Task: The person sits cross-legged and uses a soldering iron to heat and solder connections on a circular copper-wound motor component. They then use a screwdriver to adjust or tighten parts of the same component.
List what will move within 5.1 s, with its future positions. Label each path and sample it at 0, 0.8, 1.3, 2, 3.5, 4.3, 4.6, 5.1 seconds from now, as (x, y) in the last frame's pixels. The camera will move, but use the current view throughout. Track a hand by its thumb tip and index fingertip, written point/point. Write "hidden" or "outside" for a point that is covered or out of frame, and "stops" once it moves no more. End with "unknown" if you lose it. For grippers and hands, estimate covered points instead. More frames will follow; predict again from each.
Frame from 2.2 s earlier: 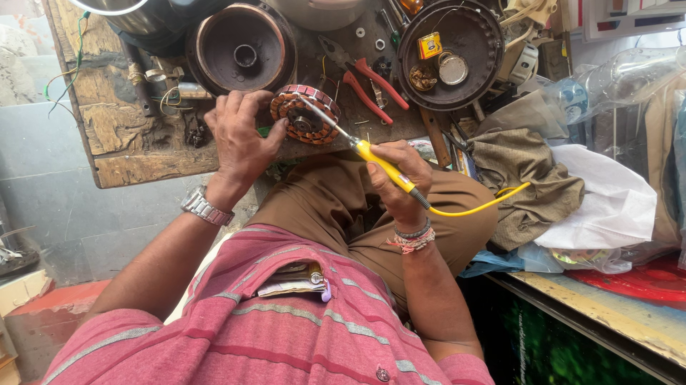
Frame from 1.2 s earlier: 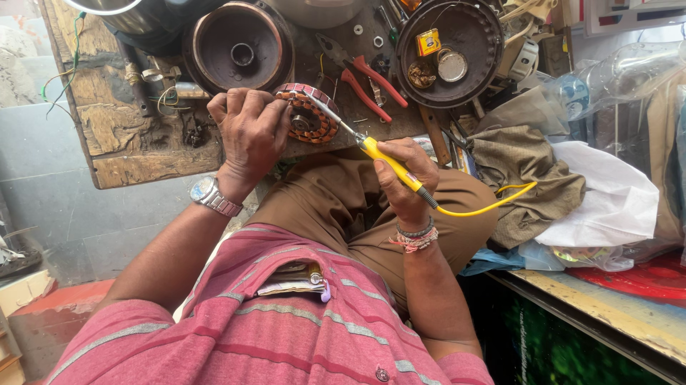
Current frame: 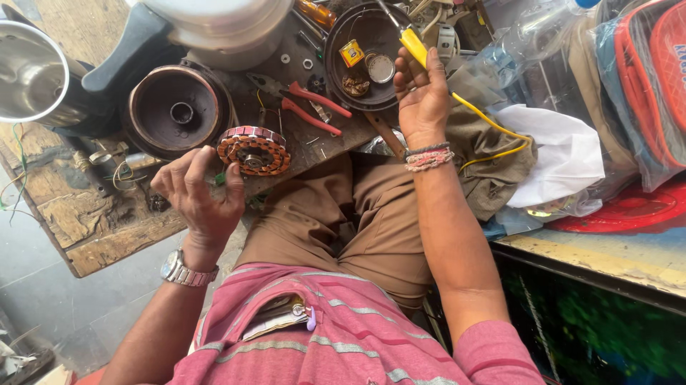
yellow soldering iron: (412, 42) (404, 47) (399, 50) (380, 62) (366, 62) stops
left hand: (233, 163)/(207, 148) (224, 168)/(197, 153) (206, 173)/(178, 159) (207, 167)/(182, 153) (230, 173)/(224, 173) (203, 158)/(200, 177) (219, 164)/(214, 161) (226, 166)/(218, 157)
right hand: (437, 51)/(418, 47) (594, 71)/(620, 57) (420, 72)/(407, 64) (406, 97)/(393, 91) (319, 149)/(318, 142) (309, 147)/(308, 137) (308, 142)/(308, 140) (317, 155)/(320, 143)

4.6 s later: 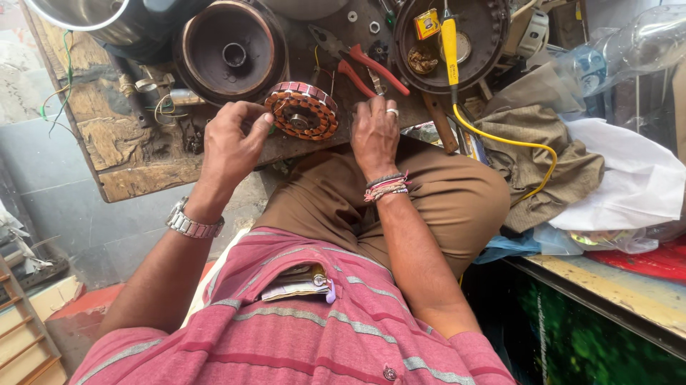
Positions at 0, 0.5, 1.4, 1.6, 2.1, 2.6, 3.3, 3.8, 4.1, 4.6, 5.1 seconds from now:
small white wire sleeve: hidden hidden (373, 117) (373, 113) (367, 114) (360, 115) (330, 116) (328, 115) (323, 114) (316, 115) (308, 121)
left hand: (269, 115)/(264, 111) (276, 119)/(269, 108) (278, 122)/(274, 113) (277, 121)/(275, 117) (294, 126)/(294, 124) (305, 112)/(307, 112) (308, 108)/(312, 108) (310, 108)/(313, 107) (312, 110)/(315, 109) (302, 105)/(304, 106) (301, 112)/(305, 112)
right hand: (360, 113)/(360, 111) (366, 128)/(372, 117) (377, 115)/(381, 112) (386, 106)/(387, 103) (377, 120)/(373, 110) (362, 118)/(367, 114) (336, 122)/(338, 116) (334, 121)/(335, 114) (329, 121)/(331, 112) (323, 123)/(327, 115) (311, 127)/(315, 117)

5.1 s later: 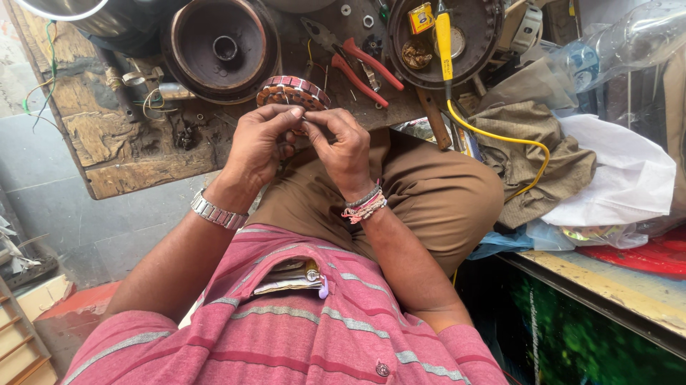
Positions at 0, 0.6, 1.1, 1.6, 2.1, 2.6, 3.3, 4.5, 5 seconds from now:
small white wire sleeve: (303, 119) (302, 122) (305, 127) (289, 108) (287, 106) (288, 111) (284, 109) (273, 112) (274, 109)
left hand: (296, 110)/(300, 110) (292, 114)/(295, 116) (300, 122)/(300, 123) (291, 112)/(293, 117) (289, 112)/(289, 118) (292, 117)/(292, 121) (286, 118)/(287, 119) (271, 118)/(269, 115) (271, 114)/(267, 111)
right hand: (306, 125)/(310, 115) (309, 133)/(312, 124) (312, 132)/(315, 133) (306, 137)/(308, 135) (299, 141)/(307, 134) (298, 136)/(304, 133) (310, 105)/(304, 94) (278, 110)/(278, 100) (279, 108)/(279, 99)

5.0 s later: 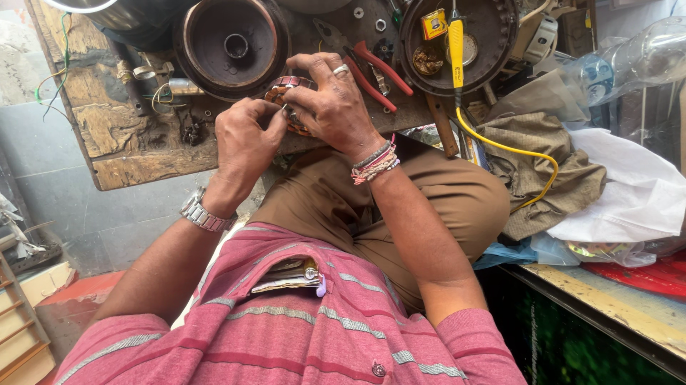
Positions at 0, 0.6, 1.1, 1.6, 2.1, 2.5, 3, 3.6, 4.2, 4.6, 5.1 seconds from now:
left hand: (281, 112)/(277, 109) (285, 111)/(283, 117) (288, 112)/(288, 118) stops
right hand: (289, 107)/(290, 98) (319, 125)/(321, 114) (289, 142)/(288, 146) (305, 120)/(309, 114) (293, 104)/(291, 96) (295, 109)/(291, 98) (295, 110)/(290, 97) (286, 144)/(295, 143) (286, 150)/(297, 145) (288, 136)/(293, 132) (289, 138)/(291, 134)

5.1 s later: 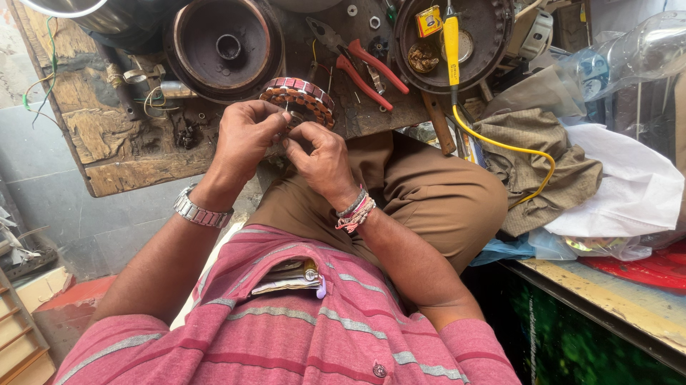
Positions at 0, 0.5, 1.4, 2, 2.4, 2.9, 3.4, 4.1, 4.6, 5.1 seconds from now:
right hand: (286, 141)/(289, 137) (288, 143)/(290, 136) (286, 142)/(290, 138) (286, 141)/(290, 138) (285, 141)/(290, 138) (288, 146)/(296, 140) (292, 102)/(284, 93) (290, 113)/(286, 103) stops

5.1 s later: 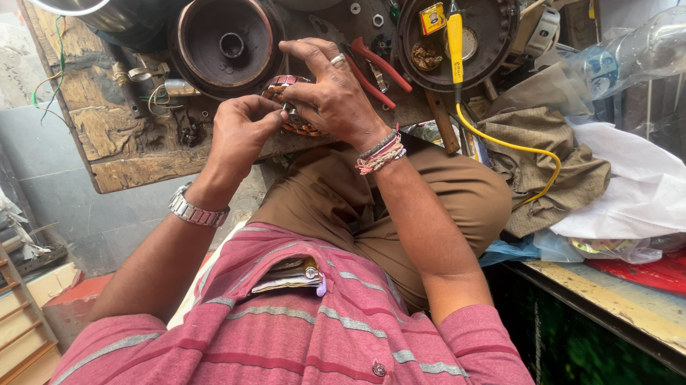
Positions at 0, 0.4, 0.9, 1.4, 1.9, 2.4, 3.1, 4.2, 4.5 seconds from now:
right hand: (292, 109)/(288, 98) (292, 109)/(289, 98) (290, 108)/(289, 99) (292, 110)/(289, 97) (293, 108)/(291, 99) (324, 91)/(322, 80) (285, 147)/(288, 144) (288, 133)/(291, 133) (287, 135)/(290, 133)

